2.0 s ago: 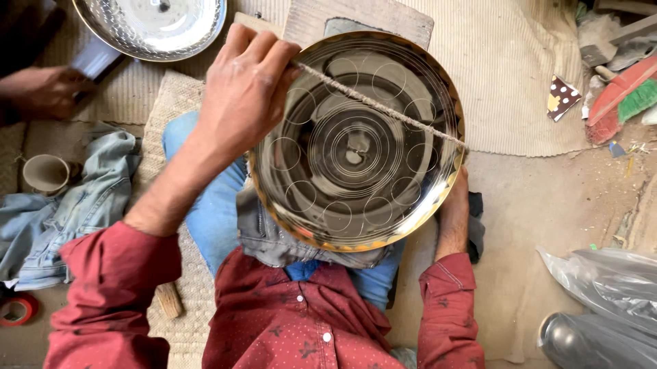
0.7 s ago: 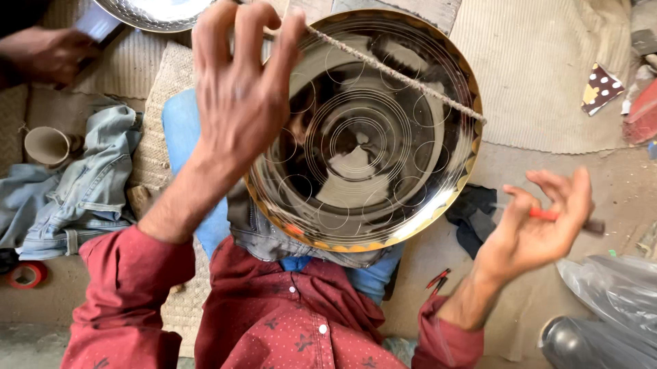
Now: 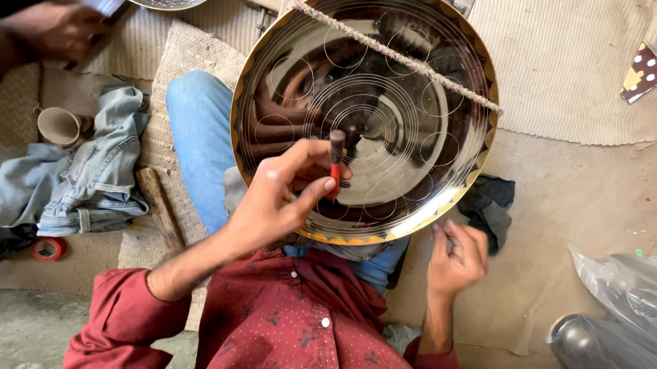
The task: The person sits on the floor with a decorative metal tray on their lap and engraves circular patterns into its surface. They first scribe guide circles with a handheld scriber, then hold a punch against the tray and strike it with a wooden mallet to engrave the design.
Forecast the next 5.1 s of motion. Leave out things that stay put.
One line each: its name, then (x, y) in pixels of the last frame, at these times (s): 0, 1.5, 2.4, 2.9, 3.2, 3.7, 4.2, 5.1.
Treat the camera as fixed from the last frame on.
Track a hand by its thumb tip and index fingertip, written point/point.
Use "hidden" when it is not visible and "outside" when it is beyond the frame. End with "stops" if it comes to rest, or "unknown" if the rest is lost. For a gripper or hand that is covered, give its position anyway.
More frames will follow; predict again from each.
metal punch with red tape: (336, 167) (378, 191) (384, 203) (355, 175) (337, 172) (337, 171) (345, 177) (387, 229)
dark wooden mallet: (397, 269) (525, 231) (440, 226) (464, 174) (417, 167) (429, 143) (418, 167) (459, 266)
left hand: (333, 184)/(342, 150) (365, 205)/(397, 172) (362, 212)/(405, 187) (344, 193)/(362, 160) (338, 189)/(334, 155) (345, 186)/(332, 155) (348, 187)/(347, 155) (359, 231)/(413, 226)
right hand: (439, 224)/(451, 217) (436, 270)/(479, 242) (436, 258)/(462, 230) (458, 225)/(487, 159) (465, 215)/(443, 154) (488, 190)/(462, 126) (475, 220)/(443, 151) (415, 271)/(456, 259)

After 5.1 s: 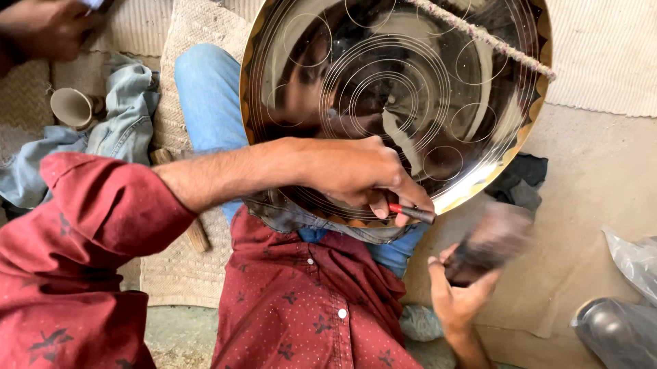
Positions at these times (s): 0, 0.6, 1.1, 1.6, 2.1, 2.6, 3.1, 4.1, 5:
metal punch with red tape: (409, 211) (416, 194) (411, 206) (393, 153) (387, 150) (349, 156) (344, 147) (407, 169) (374, 151)
dark wooden mallet: (485, 249) (465, 243) (480, 253) (533, 157) (526, 124) (437, 141) (450, 113) (517, 183) (483, 199)
left hand: (378, 213)/(437, 208) (391, 205)/(446, 191) (387, 208)/(445, 212) (368, 165)/(402, 133) (367, 164)/(391, 131) (355, 160)/(346, 131) (360, 158)/(338, 132) (387, 184)/(425, 154) (368, 169)/(378, 128)
right hand: (436, 255)/(482, 243) (429, 254)/(484, 246) (438, 259)/(496, 254) (485, 217)/(561, 163) (505, 196)/(526, 155) (526, 185)/(459, 117) (512, 162)/(485, 77) (476, 234)/(512, 189) (467, 229)/(516, 200)

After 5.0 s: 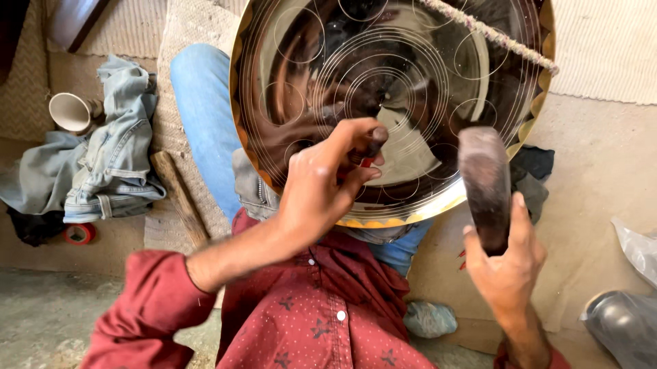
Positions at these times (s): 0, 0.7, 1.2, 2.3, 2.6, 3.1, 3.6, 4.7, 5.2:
metal punch with red tape: (373, 149) (395, 150) (414, 179) (411, 217) (420, 197) (404, 199) (399, 171) (333, 149) (319, 134)
dark wooden mallet: (488, 195) (482, 161) (525, 184) (473, 262) (462, 244) (533, 272) (503, 207) (431, 111) (469, 142)
left hand: (368, 167)/(377, 125) (379, 166)/(397, 125) (392, 188)/(435, 162) (383, 214)/(440, 227) (391, 205)/(445, 199) (377, 205)/(437, 197) (371, 182)/(418, 155) (344, 161)/(326, 137) (341, 148)/(319, 121)
right hand: (471, 225)/(522, 196) (517, 216)/(517, 143) (483, 239)/(522, 201) (438, 264)/(479, 253) (424, 262)/(479, 242) (442, 262)/(523, 264) (449, 242)/(511, 203) (508, 173)/(471, 75) (490, 202)/(528, 138)

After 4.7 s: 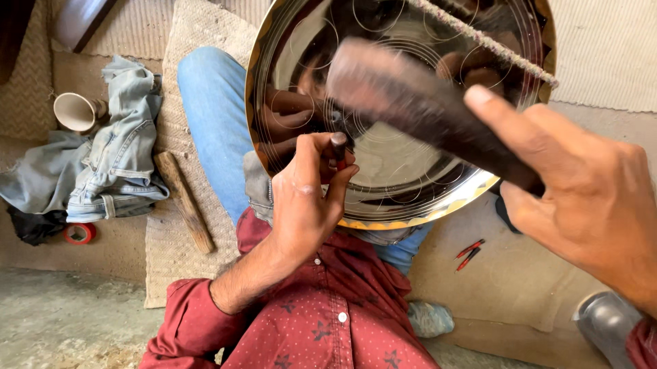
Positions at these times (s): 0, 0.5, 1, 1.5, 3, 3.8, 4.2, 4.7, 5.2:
metal punch with red tape: (340, 153) (327, 139) (347, 146) (348, 149) (388, 201) (369, 162) (358, 152) (319, 154) (339, 154)
dark wooden mallet: (436, 119) (472, 148) (504, 209) (526, 186) (450, 239) (514, 197) (449, 161) (437, 114) (447, 138)
left hand: (351, 165)/(333, 141) (349, 152)/(328, 127) (352, 170)/(348, 123) (350, 172)/(345, 123) (364, 211)/(417, 193) (356, 177)/(381, 138) (348, 170)/(363, 129) (333, 171)/(313, 139) (344, 174)/(332, 136)
right hand: (509, 179)/(477, 86) (490, 206)/(528, 146) (434, 232)/(475, 209) (460, 227)/(512, 189) (417, 270)/(466, 239) (464, 238)/(528, 200) (478, 214)/(491, 141) (493, 184)/(473, 108) (480, 197)/(476, 113)

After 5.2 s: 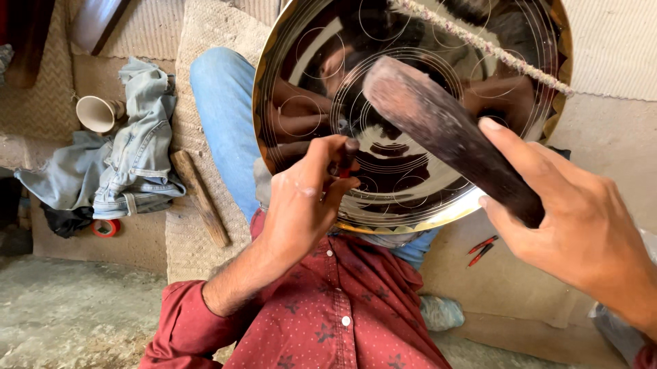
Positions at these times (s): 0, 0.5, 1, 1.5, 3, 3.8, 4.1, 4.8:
metal punch with red tape: (347, 159) (352, 157) (363, 158) (381, 172) (381, 175) (341, 158) (356, 159) (372, 164)
dark wooden mallet: (457, 144) (537, 121) (459, 170) (534, 183) (452, 208) (456, 139) (462, 152) (501, 159)
left hand: (352, 178)/(340, 141) (352, 177)/(350, 136) (358, 183)/(365, 136) (363, 190)/(393, 145) (356, 185)/(398, 149) (343, 176)/(336, 139) (358, 178)/(354, 140) (361, 185)/(378, 141)
right hand: (489, 203)/(487, 120) (518, 196)/(586, 118) (499, 226)/(490, 148) (488, 242)/(540, 172) (464, 255)/(490, 201) (489, 210)/(475, 128) (482, 205)/(496, 132) (498, 215)/(544, 150)

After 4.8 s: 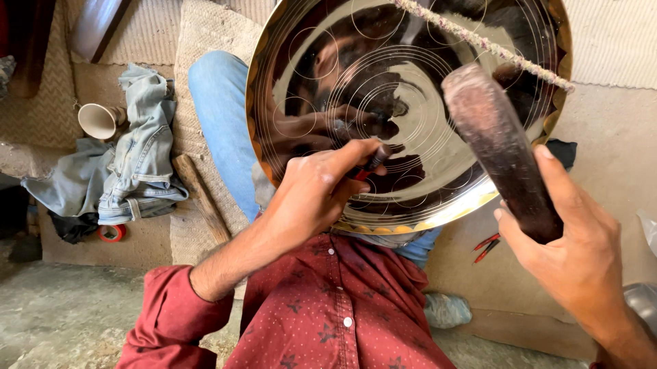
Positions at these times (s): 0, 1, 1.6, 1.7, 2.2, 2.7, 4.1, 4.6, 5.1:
metal punch with red tape: (372, 164) (339, 161) (349, 160) (351, 160) (355, 165) (377, 169) (365, 164) (343, 163) (332, 168)
dark wooden mallet: (503, 156) (457, 140) (471, 135) (482, 126) (451, 161) (483, 162) (485, 198) (445, 140) (438, 123)
left hand: (361, 186)/(376, 141) (345, 179)/(334, 143) (357, 178)/(345, 146) (358, 178)/(348, 147) (360, 182)/(355, 144) (369, 192)/(385, 147) (360, 186)/(363, 142) (349, 183)/(335, 149) (351, 184)/(323, 156)
right hand: (502, 213)/(547, 146) (504, 208)/(479, 129) (533, 197)/(510, 120) (529, 191)/(524, 111) (503, 211)/(491, 122) (500, 228)/(510, 149) (483, 237)/(520, 206) (494, 203)/(467, 124) (502, 179)/(465, 104)

